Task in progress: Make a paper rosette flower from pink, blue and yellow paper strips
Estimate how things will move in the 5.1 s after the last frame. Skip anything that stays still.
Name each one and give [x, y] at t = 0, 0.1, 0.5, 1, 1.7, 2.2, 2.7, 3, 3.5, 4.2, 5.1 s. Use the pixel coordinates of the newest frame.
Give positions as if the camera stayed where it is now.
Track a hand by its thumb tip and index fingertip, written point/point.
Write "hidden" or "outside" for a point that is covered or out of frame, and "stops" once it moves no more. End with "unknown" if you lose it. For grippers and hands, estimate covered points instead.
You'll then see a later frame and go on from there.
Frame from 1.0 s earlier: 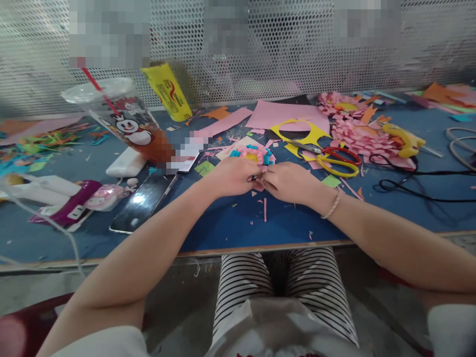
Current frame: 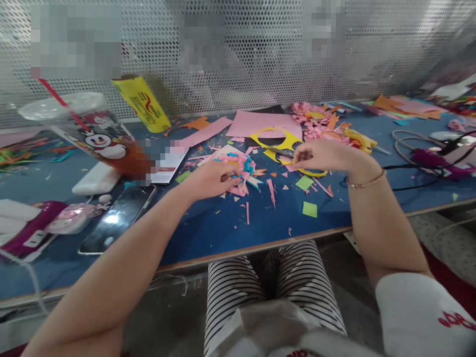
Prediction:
red and yellow scissors: [296, 159] [296, 159] [296, 159] [296, 159] [296, 159] [298, 159] [303, 147] [294, 142] [294, 155] [287, 163] [287, 163]
left hand: [238, 181]/[238, 179] [236, 176]/[233, 179] [231, 172]/[227, 171] [227, 173]/[233, 161] [228, 197]/[222, 197] [207, 157]/[206, 161] [182, 141]/[184, 147] [169, 135]/[176, 133] [204, 157]/[207, 161] [230, 161]/[229, 162] [197, 155]/[201, 157]
right hand: [296, 167]/[297, 168] [312, 173]/[311, 171] [299, 171]/[296, 173] [275, 185]/[275, 187] [301, 141]/[300, 143] [303, 168]/[308, 162] [303, 154]/[307, 153] [293, 153]/[304, 148] [288, 159]/[296, 157] [264, 163]/[260, 149] [292, 146]/[286, 143]

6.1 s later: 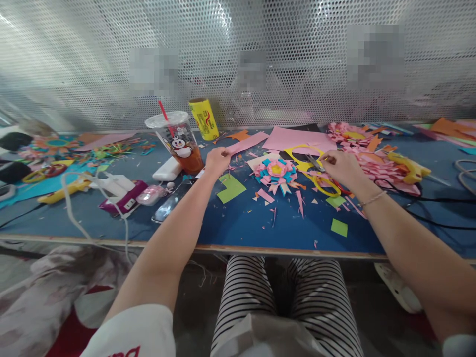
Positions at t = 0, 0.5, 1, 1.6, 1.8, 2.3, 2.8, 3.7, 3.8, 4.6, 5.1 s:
red and yellow scissors: [320, 176] [320, 176] [320, 176] [320, 176] [320, 176] [328, 174] [326, 170] [382, 125] [402, 116] [363, 143] [428, 102]
short pink paper strip: [231, 153] [238, 159] [239, 156] [242, 150] [244, 153] [253, 151] [258, 153] [254, 163] [246, 161] [238, 165] hidden
right hand: [324, 163]/[319, 162] [311, 170]/[307, 170] [296, 182]/[292, 185] [302, 175]/[296, 177] [323, 160]/[317, 161] [321, 182]/[333, 179] [320, 176]/[331, 172] [372, 140]/[385, 126] [395, 135]/[406, 123] [360, 149]/[367, 140] [415, 129]/[427, 116]

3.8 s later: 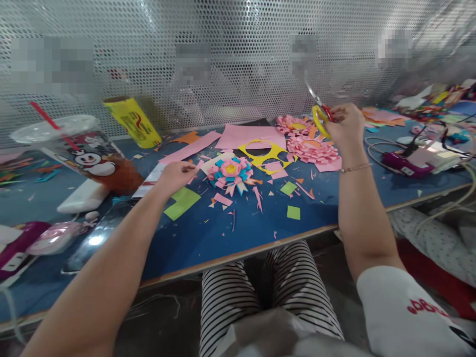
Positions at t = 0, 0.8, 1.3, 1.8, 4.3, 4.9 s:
pink, blue and yellow paper rosette: [231, 171] [231, 171] [231, 170] [232, 170] [183, 146] [197, 152]
red and yellow scissors: [321, 109] [299, 136] [337, 97] hidden [277, 163] [277, 163]
left hand: [198, 172]/[199, 172] [188, 175]/[189, 171] [221, 185]/[218, 166] [224, 182]/[221, 167] [173, 157]/[161, 151] [184, 161]/[173, 149]
right hand: [323, 126]/[329, 114] [302, 140]/[306, 132] [336, 120]/[341, 108] unknown

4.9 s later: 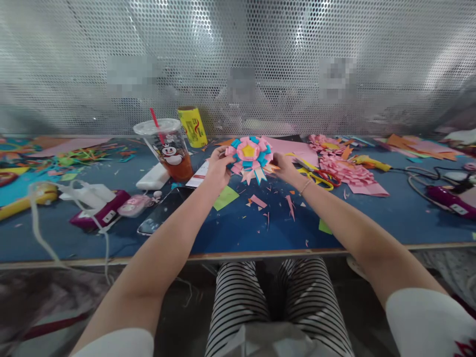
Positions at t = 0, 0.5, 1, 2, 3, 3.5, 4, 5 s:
pink, blue and yellow paper rosette: [249, 155] [266, 160] [259, 155] [262, 175] [265, 176] [266, 177] stops
thin pink paper strip: [274, 167] [299, 139] [270, 175] [262, 190] [268, 177] [269, 177] [268, 172] [265, 166]
left hand: [236, 161]/[229, 150] [254, 172]/[248, 156] [251, 168]/[240, 158] [258, 195]/[263, 195] [259, 189]/[263, 187] [260, 187]/[263, 186] [265, 181]/[267, 177] [256, 170]/[259, 175]
right hand: [269, 168]/[268, 166] [294, 156]/[292, 148] [270, 179]/[272, 177] [270, 190]/[266, 187] [275, 183]/[280, 179] [274, 185]/[278, 181] [274, 174]/[275, 181] [279, 172]/[273, 172]

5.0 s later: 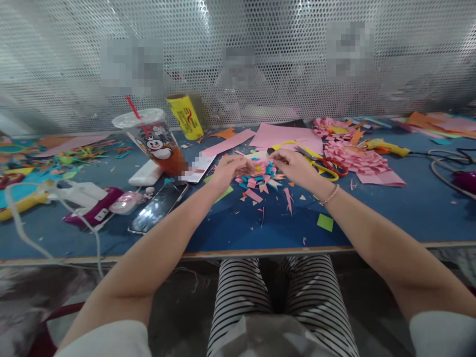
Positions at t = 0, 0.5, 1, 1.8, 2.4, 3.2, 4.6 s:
left hand: [247, 162]/[252, 167] [257, 169]/[258, 168] [258, 169]/[260, 169] [261, 172]/[259, 173] [262, 173]/[261, 173] [259, 166]/[257, 164] [254, 166]/[256, 164]
right hand: [275, 163]/[268, 163] [268, 167]/[266, 166] [266, 167]/[262, 167] [268, 166]/[262, 167] [268, 167]/[261, 171] [262, 168]/[261, 168] [259, 175]/[259, 171]

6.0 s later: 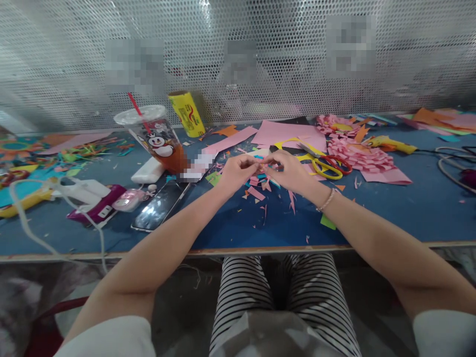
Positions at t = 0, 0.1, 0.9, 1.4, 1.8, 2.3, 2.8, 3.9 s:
thin pink paper strip: [261, 162] [261, 163] [263, 166] [253, 154] [254, 155] [258, 158] [260, 155] [263, 156]
left hand: [261, 166]/[261, 166] [263, 167]/[263, 167] [265, 166]/[265, 165] [258, 159]/[256, 159] [253, 157]/[250, 157] [257, 159]/[253, 161] [260, 162]/[256, 160] [265, 165]/[258, 162]
right hand: [265, 169]/[264, 166] [264, 168]/[263, 167] [267, 164]/[265, 167] [273, 161]/[264, 156] [268, 169]/[257, 170] [267, 170]/[258, 172] [267, 171]/[260, 172] [267, 162]/[268, 163]

